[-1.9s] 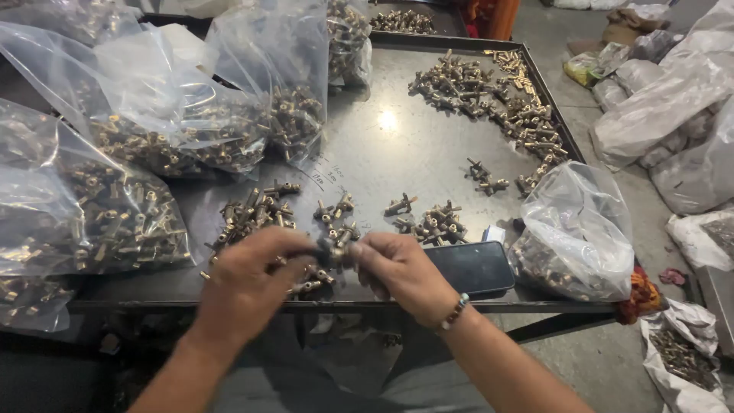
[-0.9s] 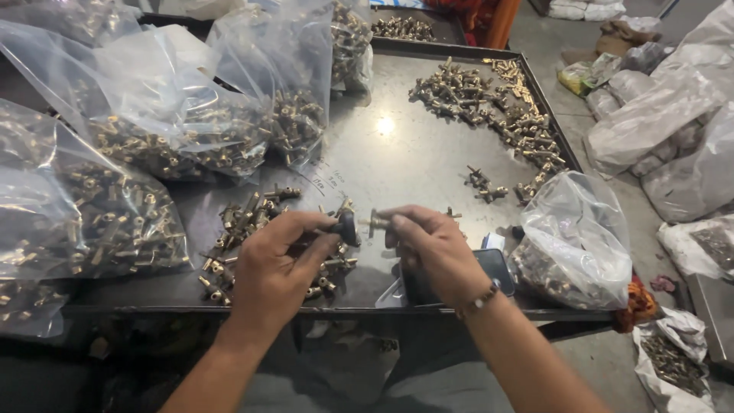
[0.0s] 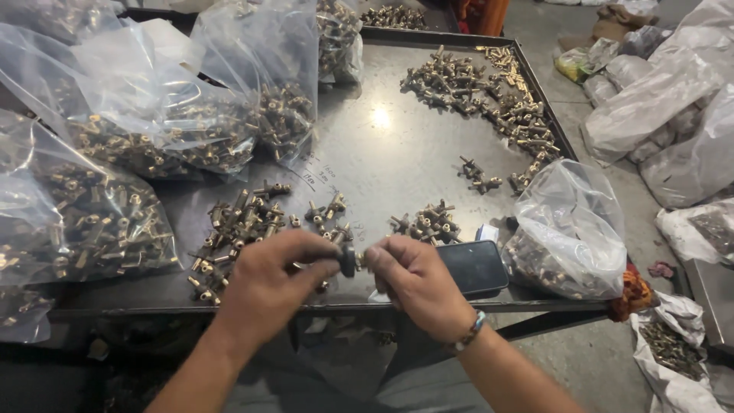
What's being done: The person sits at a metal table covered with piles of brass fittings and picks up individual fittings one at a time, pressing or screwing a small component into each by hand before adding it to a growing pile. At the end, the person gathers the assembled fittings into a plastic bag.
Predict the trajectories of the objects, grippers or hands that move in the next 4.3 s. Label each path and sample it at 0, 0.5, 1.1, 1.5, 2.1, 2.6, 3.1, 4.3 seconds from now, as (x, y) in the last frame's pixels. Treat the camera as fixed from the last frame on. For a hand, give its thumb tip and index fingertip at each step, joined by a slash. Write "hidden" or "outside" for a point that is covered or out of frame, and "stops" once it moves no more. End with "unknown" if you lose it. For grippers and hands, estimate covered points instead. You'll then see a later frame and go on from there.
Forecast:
black round ring gauge: (347, 260) (266, 216) (331, 238) (356, 229) (353, 235) (354, 235) (342, 245) (282, 232)
brass fitting: hidden hidden (409, 196) (378, 236) (368, 235) (368, 233) (356, 241) hidden
left hand: (333, 269)/(333, 254) (256, 231)/(247, 216) (318, 250)/(313, 234) (345, 241)/(339, 225) (341, 247)/(338, 229) (341, 246)/(336, 223) (328, 258)/(325, 240) (271, 247)/(264, 230)
right hand: (370, 253)/(363, 263) (375, 208)/(368, 177) (398, 213)/(409, 198) (399, 221)/(384, 235) (385, 223)/(378, 237) (384, 222)/(377, 239) (365, 234)/(359, 250) (390, 206)/(390, 203)

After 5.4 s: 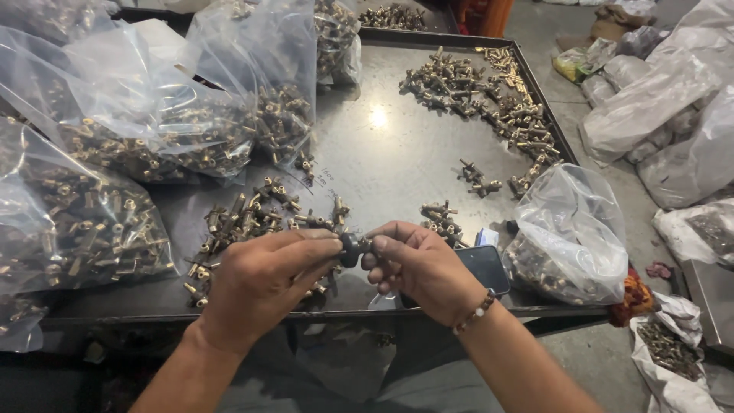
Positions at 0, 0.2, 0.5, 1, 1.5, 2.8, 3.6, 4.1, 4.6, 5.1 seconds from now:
black round ring gauge: (349, 250) (343, 253) (337, 264) (343, 263) (340, 273) (349, 244) (359, 241) (359, 247) (354, 259) (286, 228)
brass fitting: (365, 245) (359, 251) (350, 264) (358, 261) (353, 268) hidden hidden hidden hidden hidden
brass fitting: hidden hidden hidden hidden hidden (392, 210) (375, 235) (374, 246) (366, 258) (345, 212)
left hand: (333, 265)/(335, 244) (329, 267)/(328, 245) (320, 262)/(325, 258) (329, 275)/(330, 257) (319, 288)/(324, 268) (335, 257)/(332, 239) (345, 256)/(342, 238) (346, 260)/(346, 241) (340, 273)/(338, 259) (276, 243)/(268, 227)
right hand: (380, 239)/(371, 246) (379, 251)/(370, 243) (367, 271)/(362, 257) (371, 256)/(363, 259) (367, 263)/(357, 265) (384, 215)/(387, 196) (391, 220)/(388, 232) (386, 240)/(380, 241) (375, 249)/(373, 261) (356, 218)/(359, 184)

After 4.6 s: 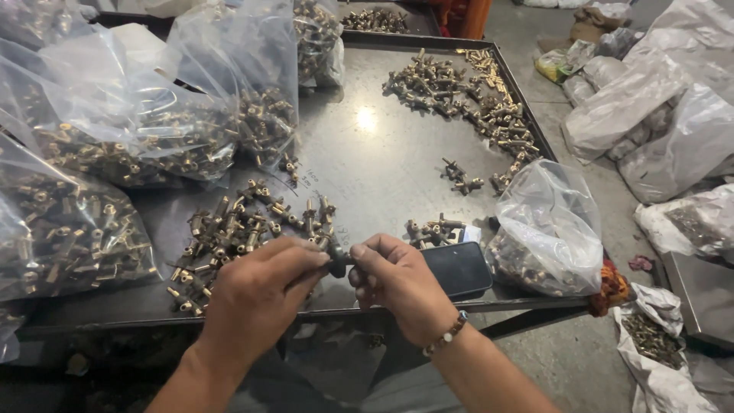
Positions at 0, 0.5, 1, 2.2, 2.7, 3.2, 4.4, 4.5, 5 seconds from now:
black round ring gauge: (336, 259) (269, 231) (300, 246) (339, 257) (285, 233) (271, 237) (346, 268) (347, 265) (265, 228)
brass fitting: (350, 258) (327, 214) hidden hidden hidden hidden hidden hidden hidden
brass fitting: hidden hidden hidden (352, 255) (337, 217) hidden hidden hidden hidden
brass fitting: hidden hidden hidden hidden hidden (453, 220) (358, 265) (362, 263) hidden
left hand: (323, 274)/(320, 259) (259, 246)/(250, 230) (288, 258)/(282, 242) (324, 265)/(325, 253) (273, 248)/(267, 229) (261, 254)/(251, 239) (329, 269)/(335, 261) (332, 274)/(333, 260) (252, 243)/(244, 228)
right hand: (358, 249)/(356, 261) (338, 219)/(341, 186) (400, 224)/(413, 221) (363, 261)/(357, 248) (346, 217)/(337, 215) (450, 227)/(458, 210) (374, 271)/(369, 260) (373, 269)/(367, 262) (335, 229)/(338, 179)

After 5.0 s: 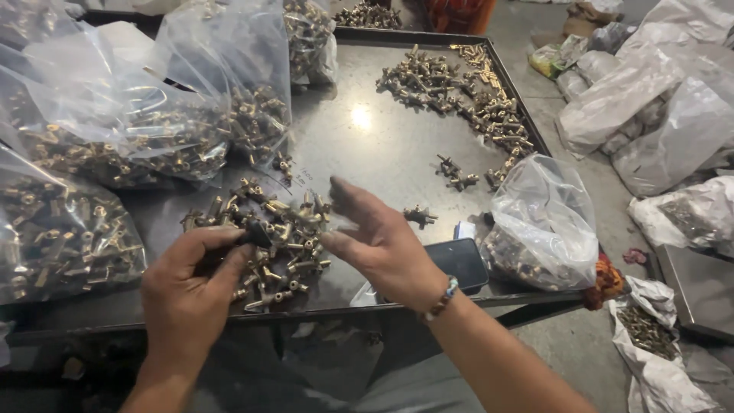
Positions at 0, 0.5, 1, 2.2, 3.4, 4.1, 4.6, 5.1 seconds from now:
black round ring gauge: (258, 234) (309, 253) (339, 249) (273, 247) (329, 248) (328, 268) (246, 236) (267, 244)
brass fitting: (420, 216) (413, 198) (364, 246) hidden hidden hidden hidden hidden
left hand: (245, 250)/(236, 235) (299, 266)/(292, 248) (328, 263)/(327, 246) (265, 260)/(254, 243) (316, 261)/(314, 240) (313, 281)/(311, 265) (235, 250)/(223, 236) (259, 258)/(247, 243)
right hand: (329, 234)/(332, 183) (408, 211)/(417, 203) (375, 247)/(369, 242) (393, 183)/(404, 153) (363, 264)/(356, 251) (358, 261)/(350, 261) (357, 210)/(347, 175) (379, 210)/(382, 201)

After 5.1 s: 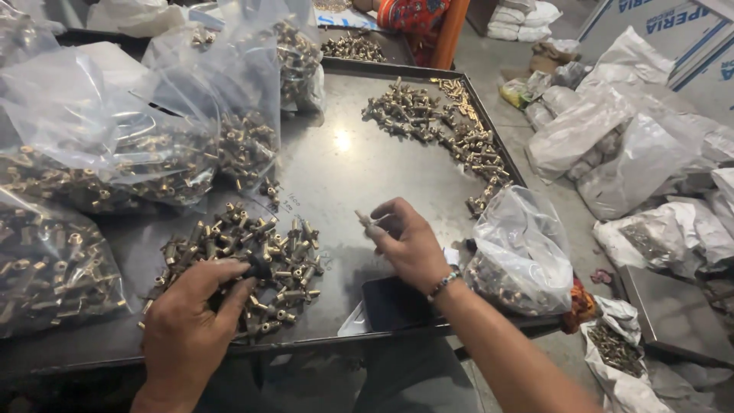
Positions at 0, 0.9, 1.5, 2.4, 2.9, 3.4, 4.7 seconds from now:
black round ring gauge: (258, 267) (311, 283) (274, 279) (252, 313) (254, 312) (255, 312) (245, 293)
brass fitting: (369, 225) (325, 281) hidden hidden hidden hidden hidden
heap of brass fittings: (406, 114) (406, 114) (406, 114) (406, 114) (397, 125) (378, 134) (404, 181)
left hand: (249, 282)/(237, 266) (295, 291)/(297, 282) (261, 297)/(254, 278) (244, 336)/(247, 321) unknown
right hand: (370, 232)/(372, 223) (338, 276)/(328, 275) (332, 252)/(330, 275) (390, 178)/(428, 143) (382, 106)/(406, 88) (369, 141)/(373, 132) (368, 238)/(364, 233)

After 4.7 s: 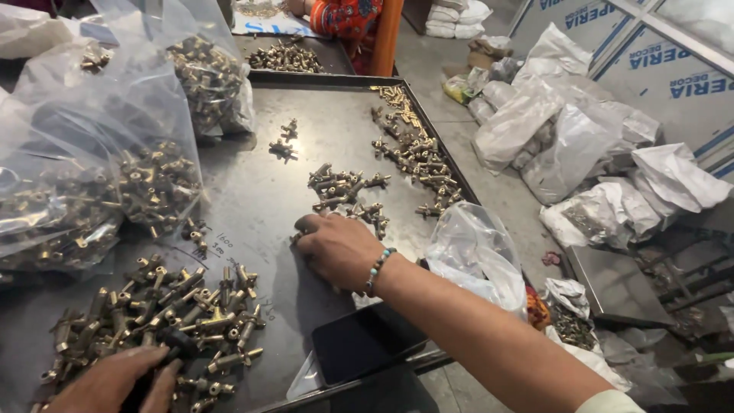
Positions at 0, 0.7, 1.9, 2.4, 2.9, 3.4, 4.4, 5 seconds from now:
black round ring gauge: (178, 342) (239, 285) (239, 287) (243, 302) (243, 279) (255, 298) (159, 289) (242, 274)
brass fitting: hidden hidden (270, 271) (263, 284) (269, 275) (274, 293) hidden hidden
brass fitting: hidden hidden hidden hidden hidden hidden (323, 253) (285, 275)
left hand: (177, 372)/(161, 353) (223, 300)/(212, 287) (225, 306)/(217, 288) (226, 319)/(222, 297) (224, 298)/(221, 276) (234, 306)/(241, 292) (141, 300)/(135, 276) (224, 291)/(223, 271)
right hand: (316, 265)/(311, 259) (240, 274)/(241, 261) (281, 266)/(276, 261) (276, 284)/(266, 276) (288, 275)/(277, 266) (285, 297)/(282, 284) (323, 255)/(326, 246) (301, 278)/(291, 268)

